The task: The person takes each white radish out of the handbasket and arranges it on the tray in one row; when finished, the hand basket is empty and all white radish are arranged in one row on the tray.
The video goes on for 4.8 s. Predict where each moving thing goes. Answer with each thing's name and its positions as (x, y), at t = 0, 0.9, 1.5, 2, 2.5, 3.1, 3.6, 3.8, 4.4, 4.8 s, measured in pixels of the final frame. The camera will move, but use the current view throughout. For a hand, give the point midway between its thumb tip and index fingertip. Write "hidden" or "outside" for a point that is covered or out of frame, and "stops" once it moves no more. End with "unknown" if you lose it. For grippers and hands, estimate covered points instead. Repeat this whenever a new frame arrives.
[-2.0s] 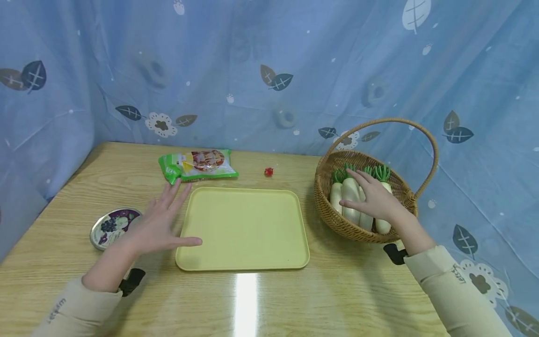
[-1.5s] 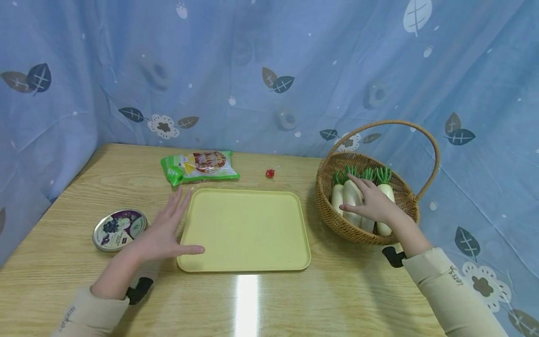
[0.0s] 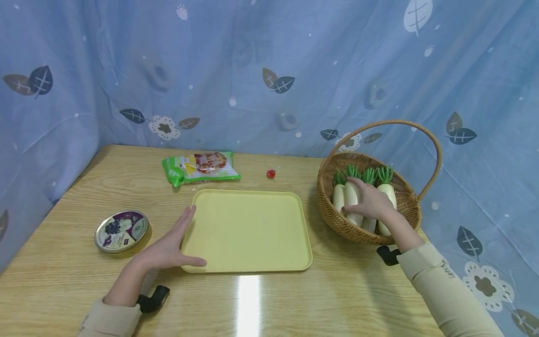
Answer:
white radish with green top: (353, 202) (362, 194) (364, 191) (366, 189) (358, 197) (335, 207) (312, 213) (305, 216) (289, 223) (275, 226)
right hand: (348, 193) (361, 179) (363, 174) (366, 170) (357, 178) (331, 189) (307, 195) (299, 199) (285, 207) (270, 212)

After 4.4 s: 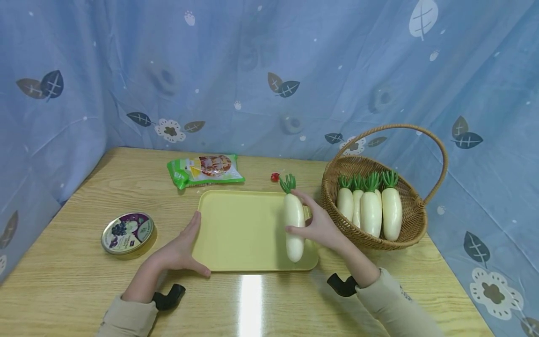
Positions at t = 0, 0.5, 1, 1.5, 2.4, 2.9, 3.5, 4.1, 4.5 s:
white radish with green top: (294, 226) (280, 229) (262, 231) (246, 234) (220, 233) (206, 236) stops
right hand: (290, 210) (275, 214) (256, 216) (241, 219) (214, 219) (201, 222) (201, 220) (203, 213) (208, 211)

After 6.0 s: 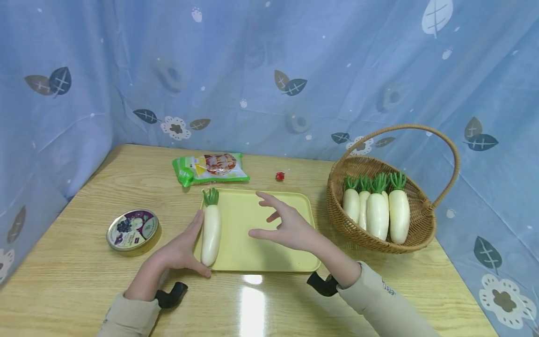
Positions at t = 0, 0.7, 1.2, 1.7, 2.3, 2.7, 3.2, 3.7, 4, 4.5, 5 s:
right hand: (253, 213) (291, 203) (320, 195) (345, 193) (371, 190) (377, 192) (383, 195) (383, 199) (382, 201) (378, 204) (373, 206)

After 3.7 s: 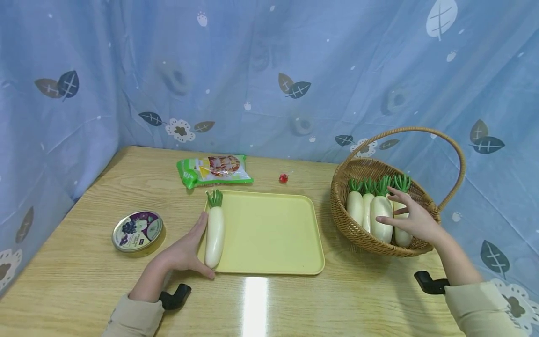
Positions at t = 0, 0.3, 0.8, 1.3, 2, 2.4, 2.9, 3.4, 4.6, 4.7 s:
white radish with green top: (382, 218) (382, 218) (382, 218) (380, 218) (382, 214) (385, 209) (388, 205) (386, 203) (364, 213) (362, 215)
right hand: (387, 202) (386, 204) (383, 206) (378, 209) (381, 203) (386, 195) (392, 189) (390, 187) (364, 196) (361, 197)

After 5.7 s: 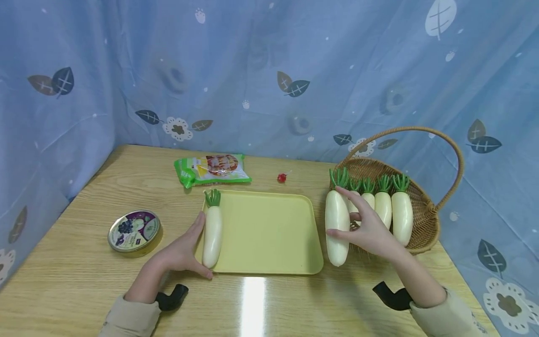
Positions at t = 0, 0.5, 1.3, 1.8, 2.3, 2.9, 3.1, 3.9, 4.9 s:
white radish with green top: (337, 227) (316, 232) (290, 231) (277, 235) (263, 237) (248, 238) (243, 238) (232, 238) (231, 238)
right hand: (334, 209) (312, 215) (286, 216) (272, 220) (258, 222) (242, 224) (237, 223) (226, 224) (226, 223)

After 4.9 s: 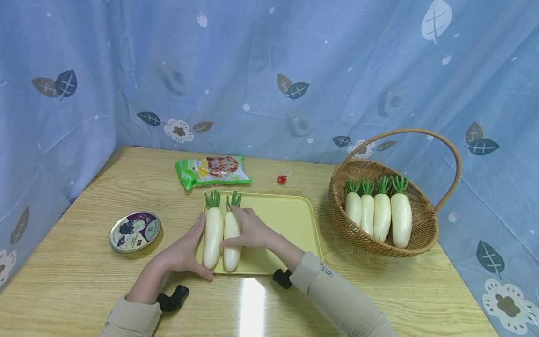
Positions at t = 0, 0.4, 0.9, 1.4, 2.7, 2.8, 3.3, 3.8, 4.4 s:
right hand: (226, 224) (230, 222) (238, 220) (248, 216) (295, 211) (298, 211) (326, 207) (351, 205) (369, 202)

